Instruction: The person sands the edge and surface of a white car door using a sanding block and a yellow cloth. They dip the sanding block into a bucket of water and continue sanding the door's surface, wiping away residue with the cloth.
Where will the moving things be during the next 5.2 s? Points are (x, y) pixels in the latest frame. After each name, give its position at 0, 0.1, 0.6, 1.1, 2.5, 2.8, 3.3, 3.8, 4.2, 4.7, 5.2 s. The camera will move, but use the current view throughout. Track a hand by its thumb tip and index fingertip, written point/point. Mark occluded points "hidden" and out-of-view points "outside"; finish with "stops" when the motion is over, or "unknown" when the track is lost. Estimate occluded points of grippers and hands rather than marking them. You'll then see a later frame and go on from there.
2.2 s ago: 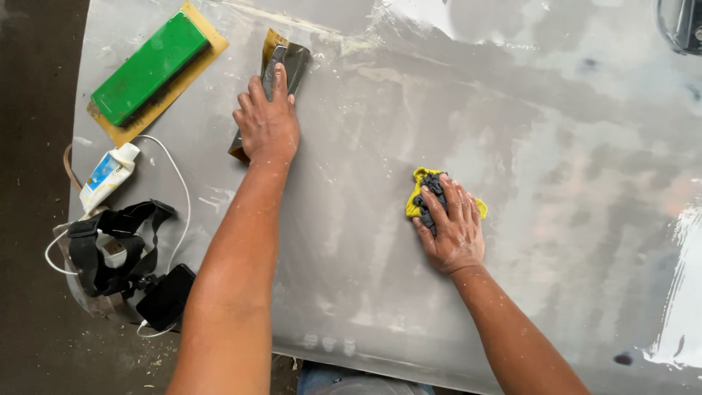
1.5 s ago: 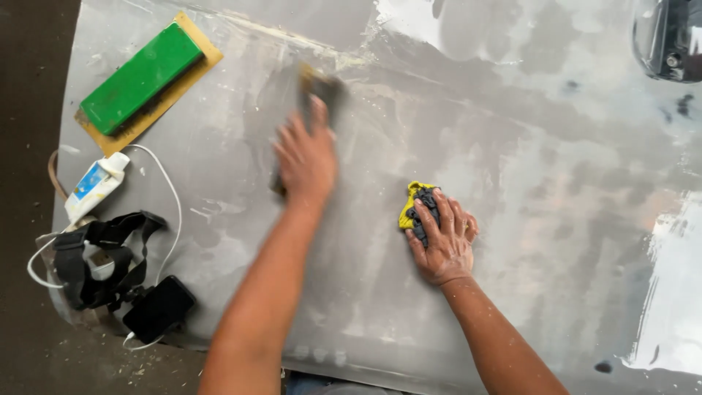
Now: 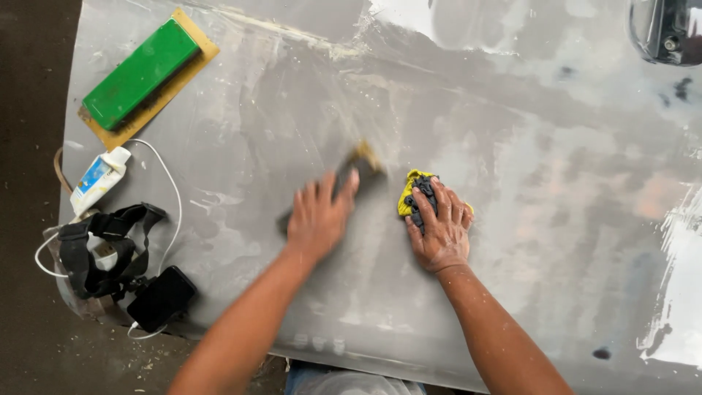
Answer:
dark sanding block wrapped in sandpaper: (331, 192) (319, 126) (340, 206) (339, 242) (321, 138) (288, 94) (416, 105) (279, 66) (462, 140) (413, 107) (299, 61)
left hand: (346, 200)/(354, 173) (341, 132)/(336, 96) (356, 219)/(364, 190) (358, 259)/(362, 228) (340, 148)/(336, 112) (302, 116)/(312, 76) (462, 137)/(450, 96) (331, 91)/(313, 50) (480, 185)/(492, 143) (442, 153)/(451, 112) (346, 90)/(331, 48)

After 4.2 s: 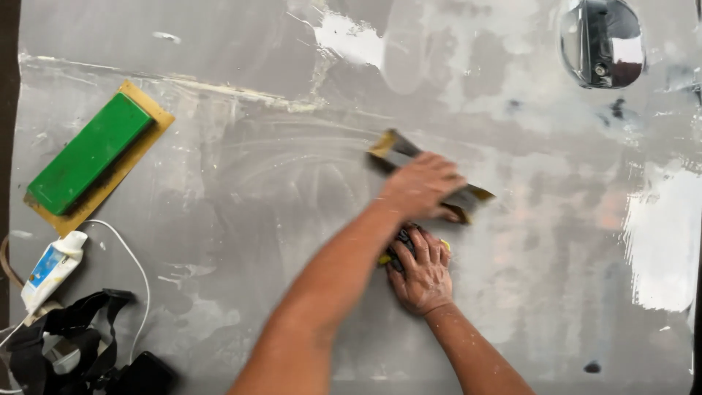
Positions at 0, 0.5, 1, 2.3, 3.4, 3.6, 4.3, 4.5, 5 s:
dark sanding block wrapped in sandpaper: (429, 178) (378, 152) (259, 121) (297, 123) (372, 209) (254, 170) (275, 201) (307, 238) (385, 206)
yellow and dark gray cloth: (408, 247) (402, 244) (399, 244) (404, 245) (429, 236) (425, 233) (518, 272) stops
left hand: (453, 219)/(458, 178) (412, 193)/(415, 153) (310, 143)/(290, 105) (337, 146)/(328, 108) (403, 215)/(386, 179) (291, 158)/(258, 138) (303, 198)/(269, 170) (333, 241)/(307, 209) (412, 217)/(403, 178)
right hand: (391, 269)/(394, 239) (390, 268)/(391, 239) (389, 267)/(389, 237) (394, 266)/(395, 238) (407, 255)/(418, 229) (411, 249)/(421, 225) (495, 283)/(514, 260) (500, 283)/(521, 261) (492, 274)/(520, 257)

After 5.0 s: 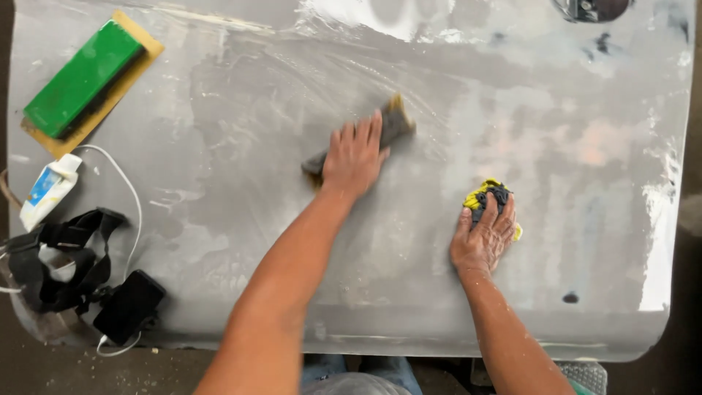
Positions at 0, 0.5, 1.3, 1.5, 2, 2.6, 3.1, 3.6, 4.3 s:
dark sanding block wrapped in sandpaper: (359, 143) (308, 238) (280, 174) (280, 102) (281, 212) (265, 277) (306, 197) (367, 152) (389, 215)
yellow and dark gray cloth: (489, 204) (480, 206) (395, 169) (393, 171) (392, 167) (392, 170) (402, 184) (481, 214) (481, 214)
left hand: (386, 154)/(375, 113) (324, 255)/(328, 217) (307, 186)/(295, 145) (310, 115)/(289, 76) (304, 229)/(299, 189) (288, 286)/(287, 246) (328, 212)/(323, 172) (393, 164)/(389, 123) (406, 232)/(415, 193)
right hand: (465, 211)/(492, 193) (452, 215)/(482, 196) (374, 188)/(389, 159) (374, 190)/(386, 162) (372, 188)/(386, 159) (372, 186)/(385, 158) (387, 201)/(397, 173) (458, 225)/(483, 204) (457, 222)/(478, 201)

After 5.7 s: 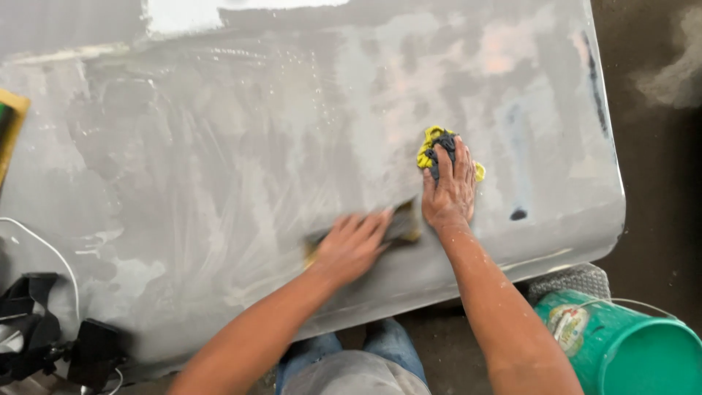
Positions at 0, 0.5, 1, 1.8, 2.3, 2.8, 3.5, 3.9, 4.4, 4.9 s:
dark sanding block wrapped in sandpaper: (362, 234) (296, 279) (338, 260) (299, 268) (426, 229) (338, 232) (327, 227) (325, 231) (370, 136) (297, 233)
yellow and dark gray cloth: (444, 154) (525, 168) (528, 171) (518, 180) (520, 181) (494, 172) (428, 167) (435, 168) stops
left hand: (383, 249)/(387, 209) (314, 298)/(315, 259) (361, 276)/(360, 239) (319, 286)/(313, 250) (446, 247)/(454, 208) (361, 244)/(358, 206) (354, 236)/(342, 199) (350, 241)/(341, 203) (391, 151)/(385, 110) (314, 251)/(319, 212)
right hand: (428, 174)/(440, 147) (507, 180)/(529, 156) (508, 184)/(527, 159) (495, 195)/(514, 169) (494, 196)/(519, 170) (473, 187)/(497, 161) (414, 186)/(425, 156) (420, 187)/(432, 157) stops

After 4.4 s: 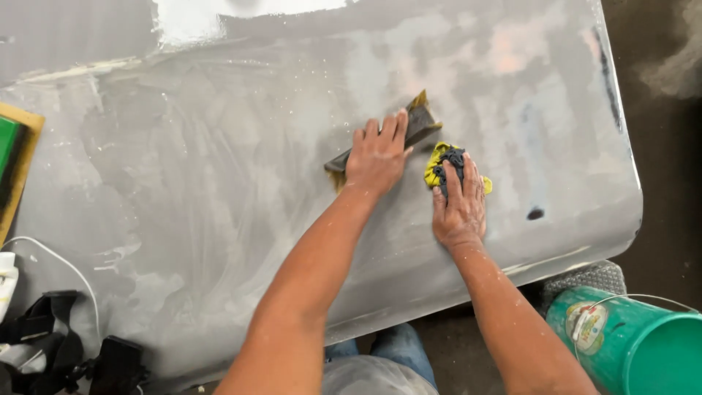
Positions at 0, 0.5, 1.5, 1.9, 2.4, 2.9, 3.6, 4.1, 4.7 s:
dark sanding block wrapped in sandpaper: (383, 142) (314, 242) (330, 105) (314, 229) (349, 91) (306, 183) (280, 224) (334, 169) (345, 108)
left hand: (405, 156)/(398, 116) (332, 260)/(336, 220) (356, 117)/(344, 73) (336, 243)/(333, 204) (375, 100)/(364, 56) (327, 195)/(321, 154) (302, 239)/(302, 200) (355, 185)/(353, 142) (371, 115)/(353, 73)

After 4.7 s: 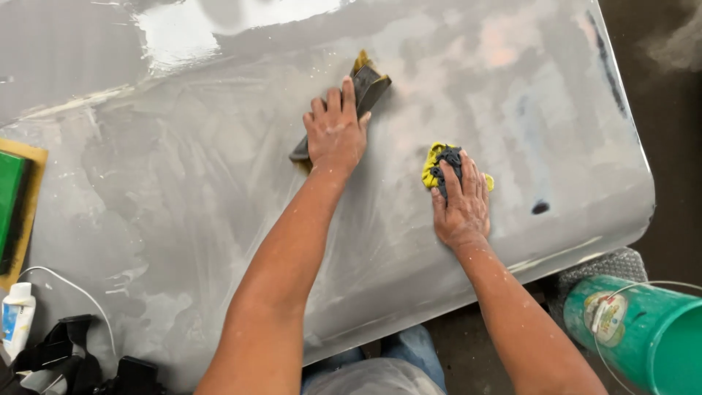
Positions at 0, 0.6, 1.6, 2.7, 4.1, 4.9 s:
dark sanding block wrapped in sandpaper: (340, 114) (395, 160) (429, 241) (588, 212) (497, 245) (511, 245)
yellow and dark gray cloth: (449, 169) (473, 193) (605, 189) (620, 240) (553, 269) (552, 268)
left hand: (366, 118)/(344, 79) (418, 168)/(411, 130) (446, 258)/(453, 221) (597, 228)/(637, 197) (501, 256)/(540, 234) (518, 255)/(555, 234)
right hand: (435, 191)/(444, 160) (464, 214)/(469, 190) (585, 204)/(607, 186) (598, 244)/(620, 240) (533, 268)/(555, 265) (530, 269)/(551, 263)

